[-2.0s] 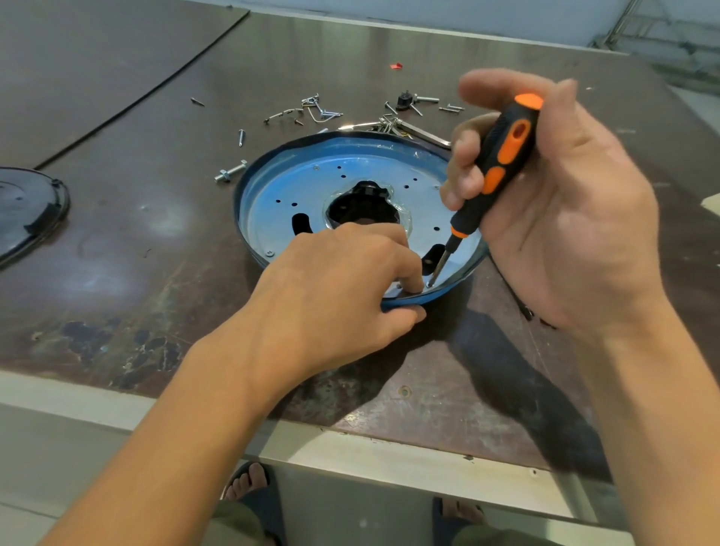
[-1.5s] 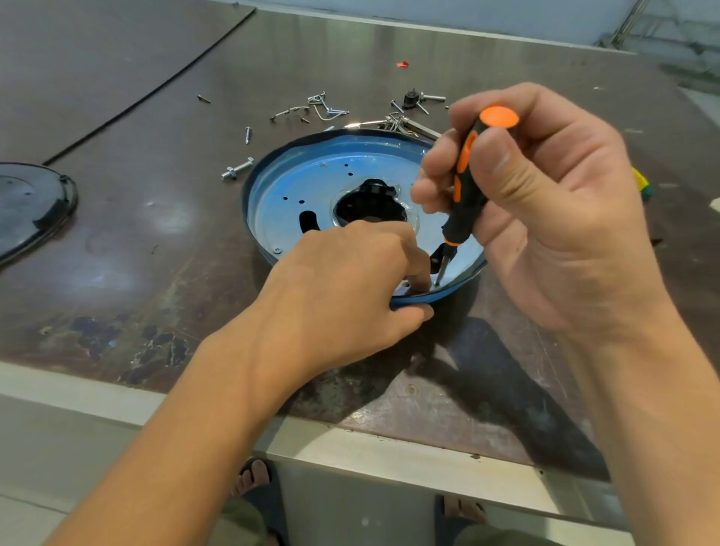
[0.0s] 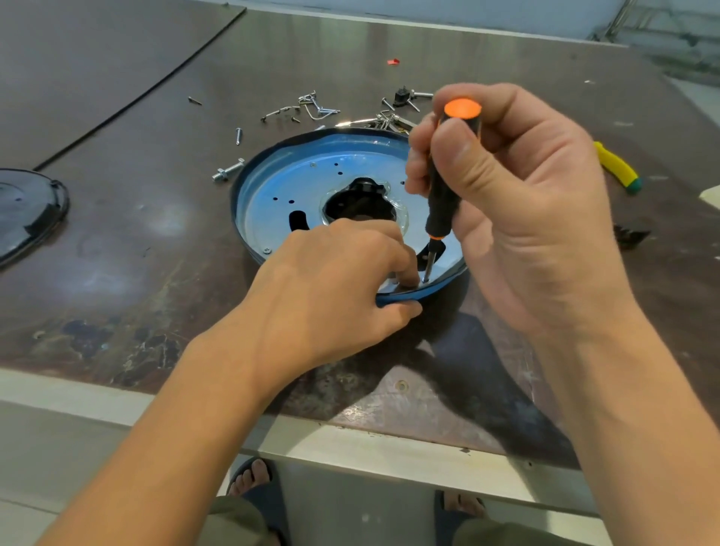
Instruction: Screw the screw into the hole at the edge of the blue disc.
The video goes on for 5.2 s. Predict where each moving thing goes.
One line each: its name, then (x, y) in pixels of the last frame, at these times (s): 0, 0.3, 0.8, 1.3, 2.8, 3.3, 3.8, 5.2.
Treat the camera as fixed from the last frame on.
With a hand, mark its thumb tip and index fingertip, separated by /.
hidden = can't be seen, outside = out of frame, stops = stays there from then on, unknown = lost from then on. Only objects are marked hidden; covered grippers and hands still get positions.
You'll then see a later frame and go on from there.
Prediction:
black and orange screwdriver: (444, 191) (485, 188) (501, 176) (471, 171) (461, 182) (463, 171) (448, 173) (460, 182)
right hand: (433, 139)/(437, 112) (497, 110)/(524, 109) (484, 116)/(505, 114) (511, 103)/(461, 116) (497, 117)/(448, 129) (486, 109)/(458, 131) (512, 103)/(458, 117) (494, 118)/(445, 131)

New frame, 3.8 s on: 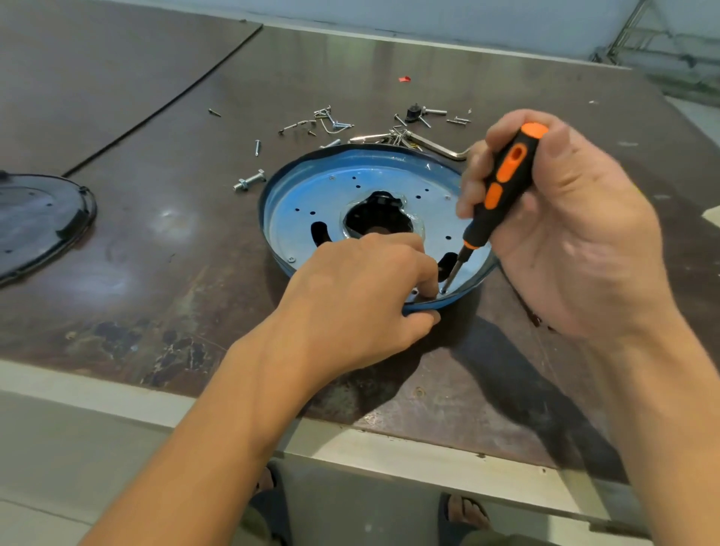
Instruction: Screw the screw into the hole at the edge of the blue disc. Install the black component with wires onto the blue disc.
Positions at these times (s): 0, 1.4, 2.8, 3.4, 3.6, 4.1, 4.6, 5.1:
black and orange screwdriver: (496, 203) (511, 213) (643, 306) (640, 289) stops
blue disc with black rim: (378, 223) (381, 223) (383, 221) (386, 226) (386, 227) (396, 216) (357, 178) (375, 237)
black and red rocker switch: hidden hidden (553, 314) (554, 314) (560, 310) (570, 348) hidden hidden
left hand: (451, 304)/(442, 286) (451, 306)/(440, 285) (436, 321)/(442, 284) (384, 322)/(389, 282) (382, 314)/(390, 294) (356, 335)/(386, 294) (250, 255)/(274, 214) (240, 277)/(272, 251)
right hand: (535, 132)/(485, 143) (520, 146)/(474, 156) (605, 274)/(619, 236) (531, 325)/(556, 301) (536, 318)/(558, 289) (546, 356)/(538, 323) (456, 296)/(450, 288) (496, 249)/(496, 233)

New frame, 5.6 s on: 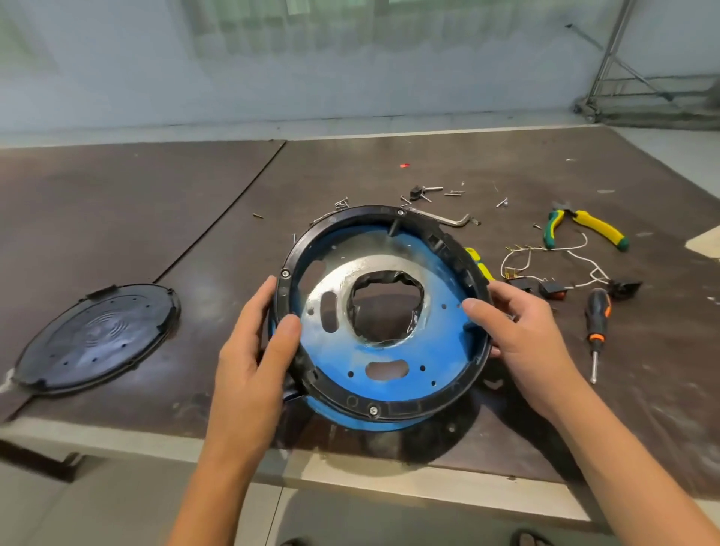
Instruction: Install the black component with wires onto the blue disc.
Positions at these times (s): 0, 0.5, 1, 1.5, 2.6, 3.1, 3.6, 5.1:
blue disc with black rim: (381, 315) (362, 344) (377, 340) (398, 324) (429, 327) (423, 332) stops
black socket with white wires: (623, 289) (623, 289) (623, 289) (627, 303) (524, 272) (444, 315) (433, 327) (397, 335)
left hand: (296, 319)/(284, 275) (299, 346)/(269, 297) (318, 343)/(319, 303) (363, 341)/(366, 314) (391, 360)/(420, 329) (389, 339)/(393, 292) (398, 354)/(391, 284) (395, 344)/(391, 302)
right hand: (463, 297)/(457, 288) (456, 305)/(438, 285) (527, 304)/(513, 279) (624, 317)/(616, 284) (532, 284)/(545, 251) (456, 325)/(457, 297) (445, 338)/(442, 303) (483, 205)/(488, 232)

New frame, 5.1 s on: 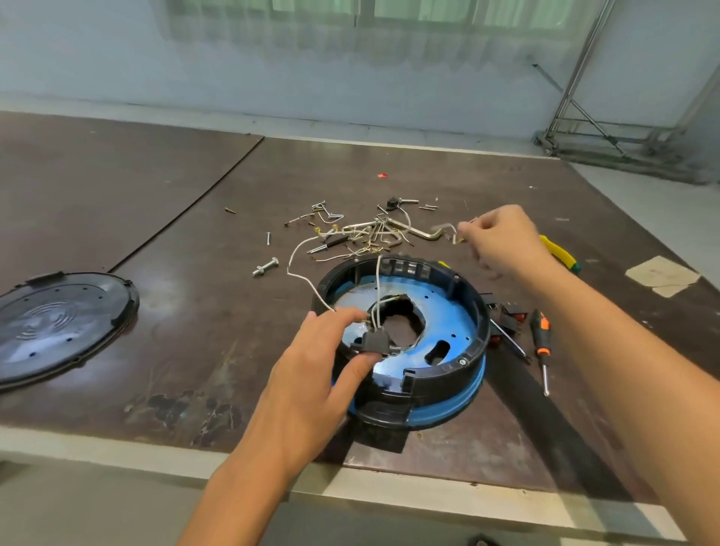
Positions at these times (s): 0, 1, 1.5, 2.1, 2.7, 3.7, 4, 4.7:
black socket with white wires: (375, 342) (385, 345) (388, 353) (389, 349) (395, 360) (396, 364) (408, 365) (406, 360)
short white wire: (447, 230) (488, 304) stops
left hand: (373, 351)/(371, 310) (390, 358)/(384, 307) (364, 376)/(372, 338) (365, 376)/(372, 329) (375, 382)/(381, 352) (377, 384)/(380, 355) (394, 368)/(395, 356) (392, 370)/(392, 363)
right hand: (460, 221)/(463, 248) (399, 357)/(397, 338) (405, 369)/(396, 359) (404, 364)/(398, 354) (412, 369)/(405, 361) (413, 376)/(400, 360) (434, 379)/(402, 351) (423, 362)/(413, 352)

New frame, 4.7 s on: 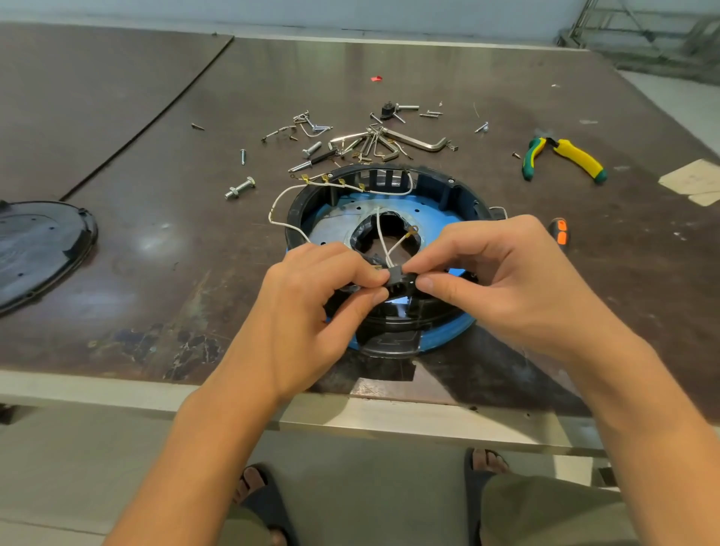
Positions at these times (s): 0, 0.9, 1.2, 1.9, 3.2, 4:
blue disc with black rim: (388, 257) (388, 257) (388, 256) (389, 257) (380, 257) (344, 264)
black socket with white wires: (398, 279) (397, 283) (396, 282) (401, 288) (371, 294) hidden
left hand: (381, 291)/(381, 283) (388, 307)/(383, 287) (380, 307)/(385, 286) (389, 300)/(390, 285) (369, 296)/(359, 289) (266, 307)/(320, 273)
right hand: (419, 280)/(406, 269) (420, 286)/(408, 281) (419, 285)/(409, 282) (419, 282)/(402, 276) (454, 299)/(449, 264) (401, 309)/(380, 282)

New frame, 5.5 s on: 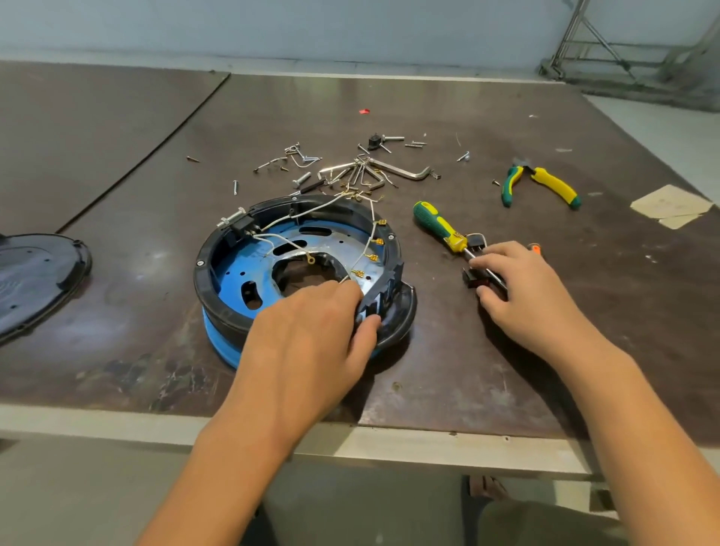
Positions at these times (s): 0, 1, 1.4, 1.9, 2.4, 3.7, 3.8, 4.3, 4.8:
black and red rocker switch: (476, 277) (440, 252) (399, 276) (382, 314) (379, 318) (378, 317) (378, 318) (372, 324) (372, 322)
left hand: (380, 311)/(358, 317) (373, 319)/(343, 327) (374, 322)/(341, 322) (383, 333)/(350, 317) (388, 332)/(370, 291) (375, 320)/(369, 300) (374, 322)/(368, 300) (378, 340)/(368, 296) (377, 336)/(363, 294)
right hand: (480, 289)/(468, 266) (451, 251)/(411, 245) (415, 283)/(391, 266) (401, 306)/(388, 311) (398, 307)/(380, 308) (387, 325)/(380, 319) (383, 329)/(381, 328) stops

